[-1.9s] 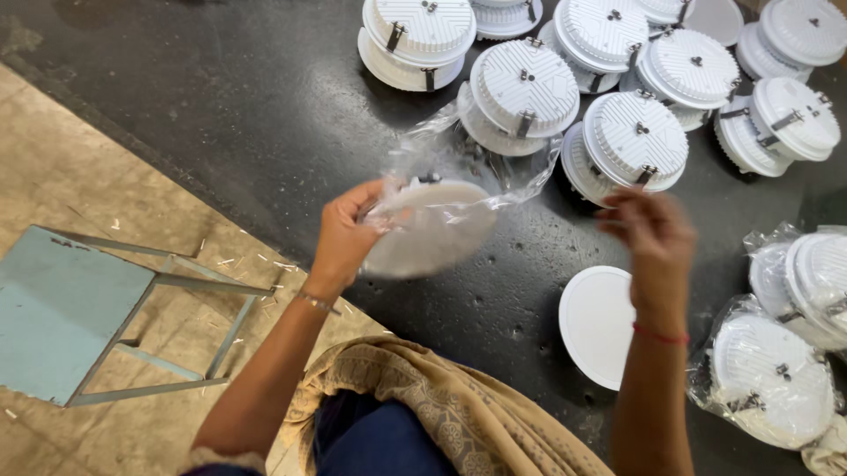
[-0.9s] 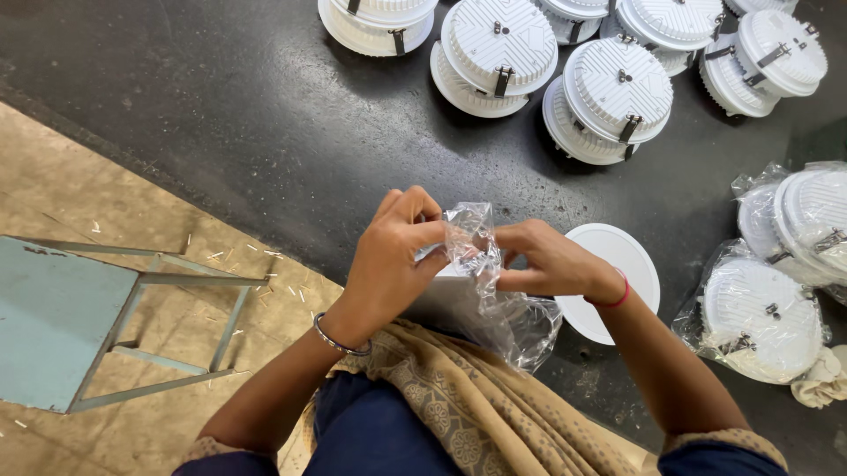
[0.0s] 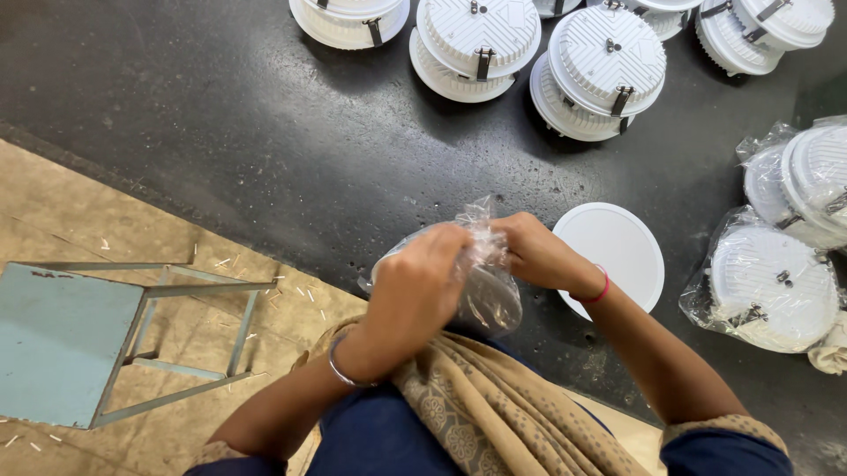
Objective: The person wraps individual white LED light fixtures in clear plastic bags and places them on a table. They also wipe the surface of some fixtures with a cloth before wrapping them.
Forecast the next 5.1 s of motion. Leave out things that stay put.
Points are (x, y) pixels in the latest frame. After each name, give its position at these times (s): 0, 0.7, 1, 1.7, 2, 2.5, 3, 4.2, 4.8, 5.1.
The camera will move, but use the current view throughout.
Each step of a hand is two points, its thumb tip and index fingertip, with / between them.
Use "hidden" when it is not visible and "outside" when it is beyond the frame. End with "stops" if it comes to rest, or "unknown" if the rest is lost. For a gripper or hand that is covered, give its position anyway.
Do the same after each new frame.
round white LED fixture in clear bag: (461, 284) (459, 285) (474, 287) (484, 304) (548, 257) (775, 272) (810, 286) stops
white sack with orange print: hidden hidden (645, 473) (645, 473) (645, 473) (645, 473) (645, 473) outside outside outside
left hand: (476, 262)/(467, 236) (446, 248)/(463, 248) (443, 264)/(469, 252) (468, 287)/(479, 246) (467, 244)/(461, 176) (508, 270)/(502, 221) (569, 320)/(578, 286) (591, 464)/outside (673, 465)/outside outside/(749, 464)
right hand: (482, 256)/(469, 242) (480, 251)/(468, 245) (482, 252)/(480, 251) (473, 270)/(470, 246) (612, 267)/(606, 246) (839, 301)/(806, 290) (833, 414)/(794, 403) outside outside outside

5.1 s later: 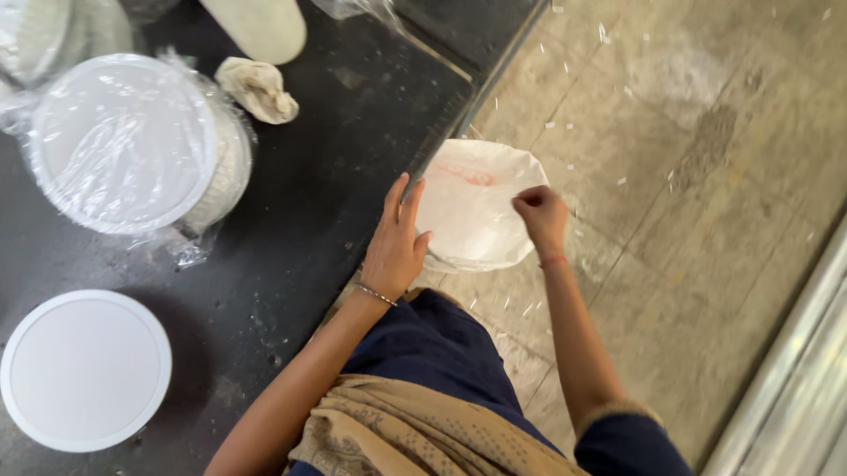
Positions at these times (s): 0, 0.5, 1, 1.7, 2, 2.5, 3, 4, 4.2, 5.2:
round white LED fixture: (86, 370) (86, 370) (86, 370) (86, 370) (86, 370) (86, 370) (86, 370) (86, 370) (86, 370) (192, 339)
clear plastic bag: hidden (456, 178) (59, 381) outside outside outside (97, 471) (117, 467) outside outside
left hand: (429, 235)/(418, 179) (374, 236)/(363, 155) outside outside outside (158, 457)/(114, 443) outside (78, 450)/(17, 459) (74, 469)/outside (124, 411)/(78, 417)
right hand: (512, 198)/(520, 195) (560, 129)/(555, 97) (130, 323)/(64, 333) (53, 371)/(73, 367) (55, 367)/(73, 372) outside outside (232, 420)/(205, 430) (232, 359)/(197, 358) (250, 250)/(238, 254)

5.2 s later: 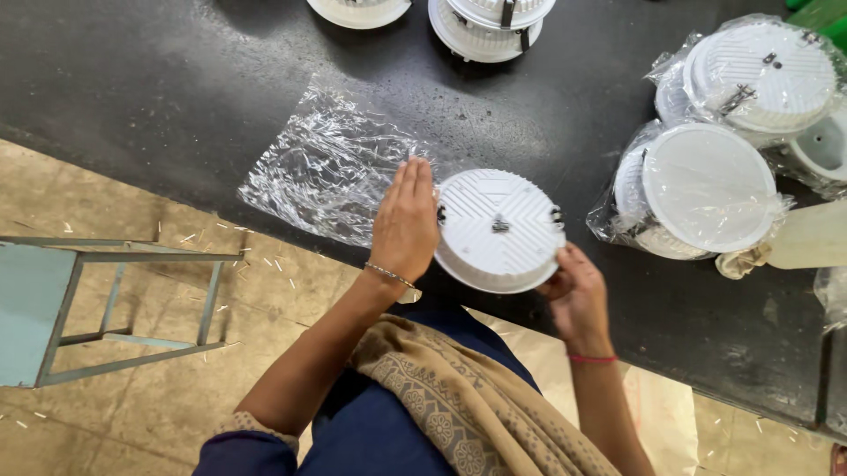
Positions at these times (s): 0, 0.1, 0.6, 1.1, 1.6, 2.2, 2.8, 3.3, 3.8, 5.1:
round white LED fixture: (498, 229) (489, 225) (452, 194) (446, 178) (455, 187) (464, 246) (459, 246) (468, 249) (476, 250) (478, 250)
clear plastic bag: (337, 172) (350, 172) (446, 191) (448, 194) (490, 202) (475, 211) (486, 240) (484, 236) (491, 237) (486, 242)
left hand: (434, 193)/(421, 162) (446, 202)/(433, 168) (523, 269)/(528, 226) (385, 211)/(421, 175) (446, 199)/(448, 165) (446, 216)/(438, 214) (469, 198)/(476, 184) (478, 206)/(471, 179) (483, 217)/(491, 197) (479, 225)/(496, 206)
right hand: (567, 250)/(554, 238) (543, 262)/(531, 244) (516, 243)/(498, 220) (465, 229)/(471, 206) (562, 236)/(534, 216) (508, 222)/(489, 208) (490, 242)/(471, 216) (488, 228)/(479, 214) (497, 221)/(484, 213) (499, 209)/(486, 213)

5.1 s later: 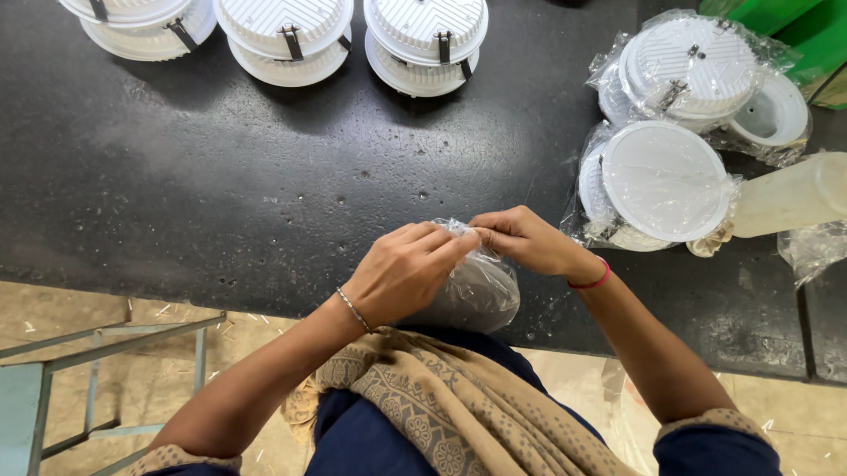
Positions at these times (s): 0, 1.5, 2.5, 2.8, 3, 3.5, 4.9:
round white LED fixture: (463, 284) (673, 175) stops
clear plastic bag: (470, 275) (671, 179) stops
round white LED fixture: (426, 22) (426, 22) (426, 22) (433, 14) (436, 18) (415, 160) (291, 201)
left hand: (459, 261)/(472, 239) (367, 248)/(367, 225) (355, 187)/(349, 156) (424, 41)/(378, 20) (424, 28)/(385, 13) (377, 177)/(368, 165) (249, 239)/(225, 223)
right hand: (475, 235)/(463, 239) (633, 208)/(647, 187) (491, 73)/(502, 65) (494, 16)/(491, 33) (482, 18)/(482, 24) (477, 175)/(476, 158) (411, 247)/(412, 226)

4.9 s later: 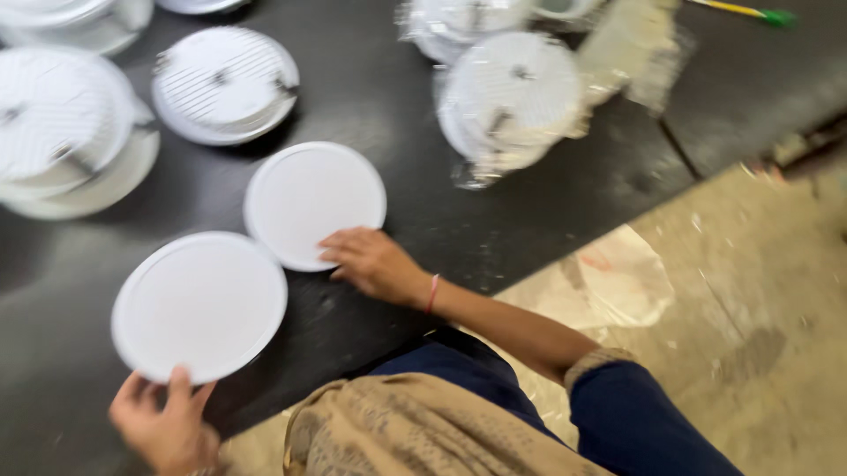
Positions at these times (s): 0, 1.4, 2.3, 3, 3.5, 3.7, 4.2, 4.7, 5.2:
round white LED fixture: (199, 307) (209, 301) (209, 301) (209, 301) (209, 301) (209, 301) (221, 293) (218, 308) (221, 307)
translucent plastic bottle: (622, 46) (614, 39) (701, 15) (643, 33) (610, 54) stops
crumpled off-white cloth: hidden outside (663, 104) outside outside (424, 152) (239, 253) (157, 261) (147, 291)
left hand: (182, 366)/(146, 367) (279, 335)/(252, 333) (293, 333)/(269, 326) (295, 327)/(273, 318) (322, 310)/(295, 309) (260, 340)/(232, 344) (219, 331)/(186, 318) (215, 351)/(181, 329) (197, 359)/(179, 331)
right hand: (342, 275)/(330, 257) (636, 3)/outside (689, 72)/(677, 56) (674, 3)/outside outside (449, 138)/(426, 120) (265, 261)/(231, 246) (222, 273)/(164, 268) (222, 298)/(160, 296)

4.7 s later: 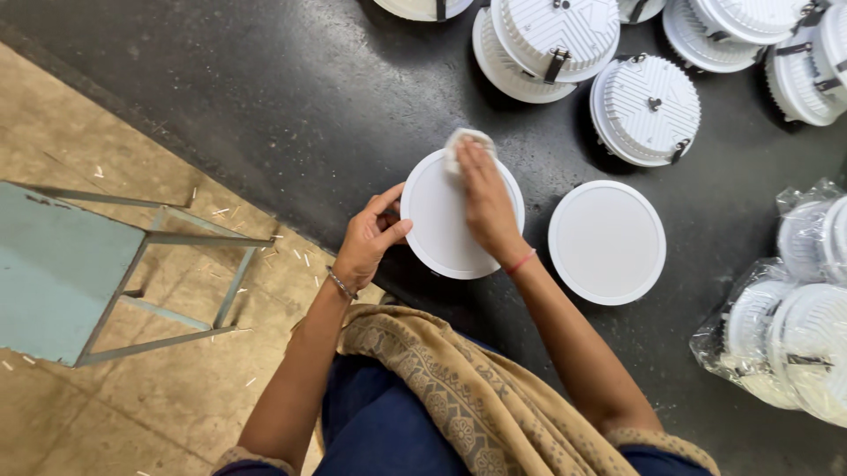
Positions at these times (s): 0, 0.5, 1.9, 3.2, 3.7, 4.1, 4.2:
round white LED fixture: (462, 213) (462, 213) (430, 174) (423, 165) stops
round white LED fixture: (606, 242) (606, 242) (606, 242) (599, 224) stops
crumpled off-white cloth: (467, 145) (446, 156) (477, 273) (550, 203) (562, 238) (627, 250) (605, 263)
left hand: (411, 225)/(409, 188) (402, 218)/(409, 189) (371, 184)/(365, 155) (523, 235)/(523, 205) (526, 233)/(525, 206) (527, 231)/(524, 219) (528, 231)/(524, 219)
right hand: (469, 191)/(457, 151) (454, 204)/(439, 163) (502, 305)/(480, 277) (546, 238)/(542, 198) (564, 267)/(557, 230) (617, 266)/(621, 230) (597, 281)/(598, 246)

